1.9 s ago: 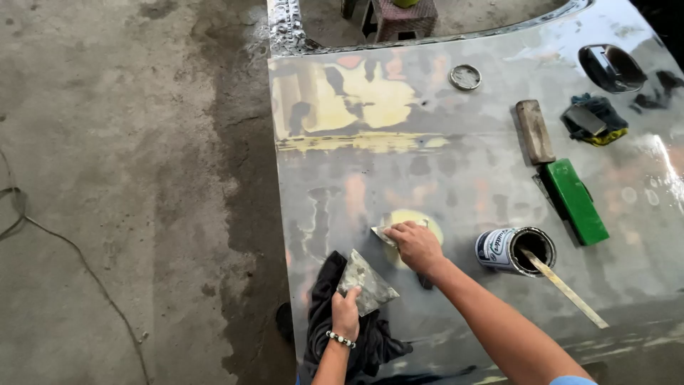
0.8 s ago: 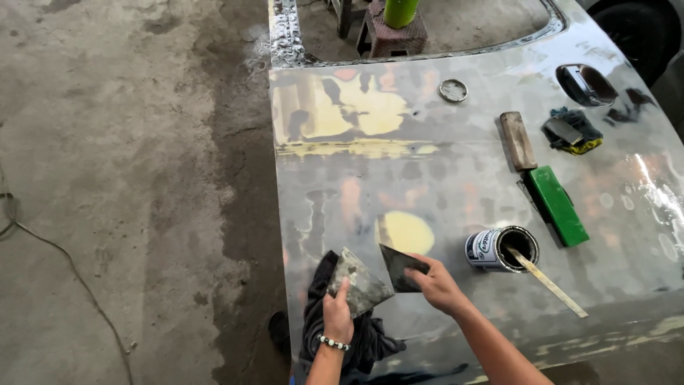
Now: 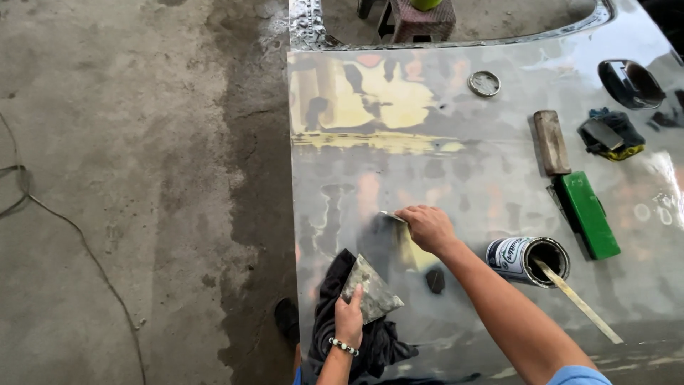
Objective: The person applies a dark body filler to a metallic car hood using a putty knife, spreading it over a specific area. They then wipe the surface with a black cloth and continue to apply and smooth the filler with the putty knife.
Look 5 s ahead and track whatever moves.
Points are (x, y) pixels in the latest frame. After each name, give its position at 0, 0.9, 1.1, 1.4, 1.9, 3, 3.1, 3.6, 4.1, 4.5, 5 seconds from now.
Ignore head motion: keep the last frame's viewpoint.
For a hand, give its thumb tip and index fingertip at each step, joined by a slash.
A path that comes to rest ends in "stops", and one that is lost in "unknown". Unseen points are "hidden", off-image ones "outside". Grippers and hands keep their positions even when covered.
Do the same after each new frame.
triangular metal putty spreader: (370, 291) (373, 286) (371, 284) (367, 287) (384, 290) (391, 269) (390, 270) (383, 273) (381, 273) (389, 268) (391, 265)
triangular metal putty spreader: (395, 216) (397, 242) (400, 258) (405, 286) (420, 221) (411, 211) (413, 214) (417, 253) (438, 244) (427, 208) (428, 213)
left hand: (359, 286)/(356, 279) (360, 281)/(362, 275) (359, 281)/(359, 273) (353, 283)/(357, 274) (372, 293)/(373, 286) (383, 277)/(371, 251) (382, 278)/(371, 252) (378, 282)/(367, 254) (374, 282)/(362, 255) (383, 276)/(369, 249) (384, 274)/(372, 247)
right hand: (410, 220)/(398, 215) (413, 249)/(398, 242) (415, 267)/(402, 259) (422, 290)/(410, 286) (433, 231)/(421, 223) (424, 216)/(412, 211) (425, 220)/(413, 216) (430, 263)/(418, 253) (449, 252)/(433, 245) (446, 215)/(431, 207) (442, 219)/(428, 213)

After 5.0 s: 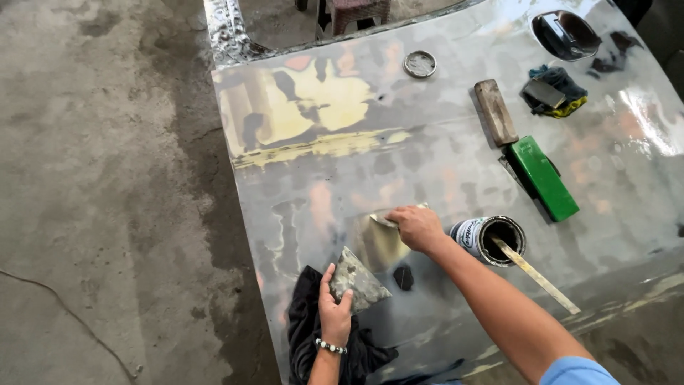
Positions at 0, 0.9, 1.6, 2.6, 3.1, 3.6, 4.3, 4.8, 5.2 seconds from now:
triangular metal putty spreader: (357, 280) (361, 287) (366, 280) (362, 292) (355, 298) (355, 294) (356, 286) (352, 286) (339, 281)
triangular metal putty spreader: (387, 218) (404, 277) (406, 217) (424, 267) (404, 336) (393, 220) (399, 249) (406, 277) (398, 256)
left hand: (351, 291)/(335, 265) (356, 295)/(340, 269) (360, 290)/(342, 265) (356, 302)/(338, 276) (345, 308)/(328, 285) (344, 303)/(326, 279) (346, 295)/(330, 270) (344, 295)/(327, 272) (329, 290)/(311, 267)
right hand: (401, 223)/(387, 218) (426, 283)/(409, 277) (421, 220)/(406, 215) (427, 271)/(419, 256) (406, 338)/(395, 321) (410, 230)/(393, 218) (409, 254)/(396, 246) (408, 280)/(398, 265) (405, 269)/(391, 253)

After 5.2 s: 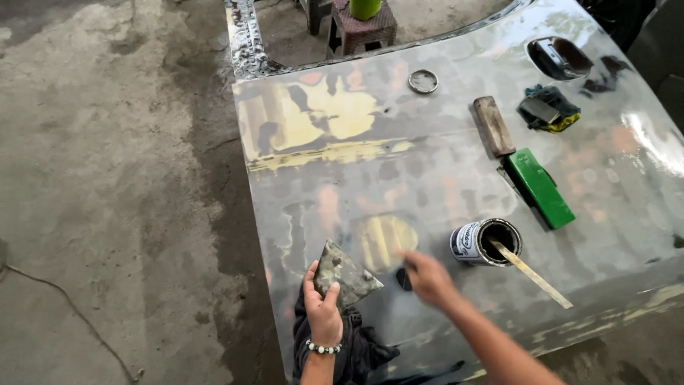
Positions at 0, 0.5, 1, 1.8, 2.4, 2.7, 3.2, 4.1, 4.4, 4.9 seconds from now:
triangular metal putty spreader: (401, 255) (365, 220) (374, 274) (393, 303) (380, 221) (361, 216) (358, 219) (364, 238) (369, 256) (377, 251)
left hand: (335, 283)/(318, 262) (337, 293)/(319, 272) (334, 294)/(317, 272) (335, 290)/(315, 269) (343, 295)/(329, 273) (335, 293)/(322, 272) (338, 283)/(323, 261) (336, 286)/(322, 266) (336, 289)/(322, 268) (330, 293)/(314, 274)
right hand: (408, 267)/(394, 252) (377, 224)/(364, 219) (383, 281)/(374, 273) (398, 299)/(392, 289) (385, 225)/(376, 217) (375, 219)/(364, 217) (376, 222)/(363, 218) (378, 245)/(367, 237) (382, 262)/(371, 254) (386, 256)/(375, 253)

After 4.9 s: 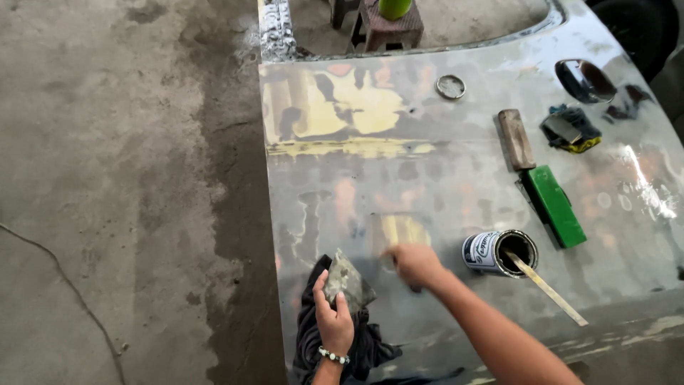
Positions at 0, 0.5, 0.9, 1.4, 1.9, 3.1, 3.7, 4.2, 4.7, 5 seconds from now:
triangular metal putty spreader: (347, 282) (346, 275) (349, 272) (351, 275) (346, 287) (360, 283) (355, 286) (358, 285) (383, 274) (427, 298)
triangular metal putty spreader: (387, 256) (373, 213) (372, 216) (375, 246) (381, 290) (381, 233) (391, 281) (400, 328) (414, 310) (463, 279)
left hand: (339, 293)/(325, 272) (338, 284)/(325, 264) (341, 282)/(327, 262) (343, 285)/(330, 265) (336, 298)/(322, 277) (349, 291)/(336, 270) (345, 294)/(332, 273) (346, 291)/(334, 273) (376, 291)/(363, 269) (414, 311)/(413, 282)
right hand: (396, 262)/(384, 258) (392, 217)/(377, 214) (391, 221)/(376, 217) (392, 252)/(378, 246) (398, 289)/(386, 286) (397, 238)/(384, 233) (406, 289)/(394, 280) (406, 326)/(401, 322) (419, 304)/(412, 293) (474, 279)/(485, 264)

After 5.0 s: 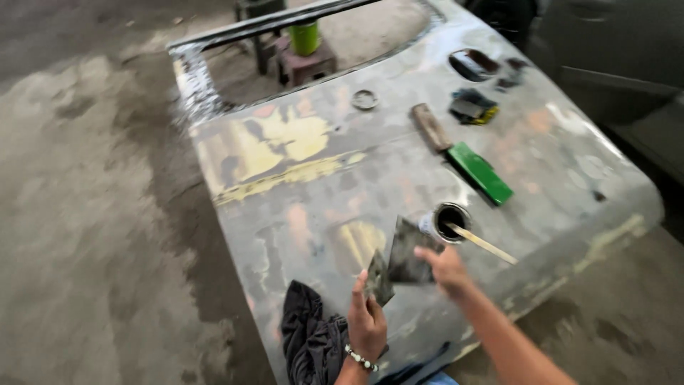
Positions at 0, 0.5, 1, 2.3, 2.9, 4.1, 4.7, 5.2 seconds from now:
triangular metal putty spreader: (378, 279) (398, 274) (430, 246) (424, 215) (416, 217) (401, 242) (395, 241) (403, 252)
triangular metal putty spreader: (411, 252) (465, 203) (458, 204) (476, 205) (478, 217) (480, 224) (426, 266) (478, 272)
left hand: (371, 295)/(361, 270) (390, 284)/(373, 261) (422, 254)/(402, 236) (418, 219)/(399, 207) (408, 221)/(390, 212) (396, 246)/(376, 246) (399, 256)/(379, 233) (381, 253)/(391, 241)
right hand: (419, 249)/(426, 233) (475, 211)/(461, 203) (482, 217)/(468, 204) (487, 211)/(489, 212) (490, 219)/(480, 212) (479, 214)/(480, 217) (447, 285)/(431, 264) (478, 284)/(467, 261)

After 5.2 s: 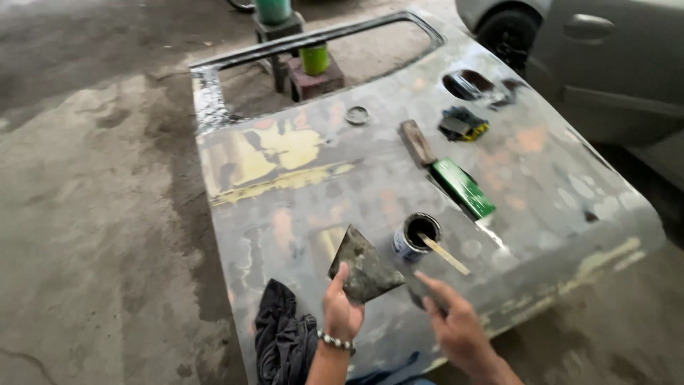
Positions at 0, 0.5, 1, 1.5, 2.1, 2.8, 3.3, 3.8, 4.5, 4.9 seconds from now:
triangular metal putty spreader: (363, 267) (400, 253) (392, 274) (376, 267) (377, 273) (380, 265) (388, 271) (376, 266) (433, 270) (383, 224)
triangular metal putty spreader: (425, 292) (423, 282) (415, 245) (440, 219) (433, 210) (392, 265) (408, 245) (427, 232) (448, 259) (459, 273)
left hand: (340, 266)/(354, 256) (393, 254)/(398, 247) (390, 270)/(403, 275) (372, 266)/(392, 268) (374, 270)/(391, 274) (394, 275)/(409, 275) (394, 266)/(400, 280) (378, 266)/(393, 269) (415, 249)/(422, 256) (365, 215)/(366, 220)
right hand: (423, 304)/(416, 280) (440, 311)/(427, 282) (424, 263)/(417, 245) (446, 213)/(445, 211) (436, 199)/(440, 201) (410, 276)/(395, 261) (416, 265)/(407, 249) (441, 251)/(430, 237) (456, 226)/(432, 241) (469, 274)/(470, 265)

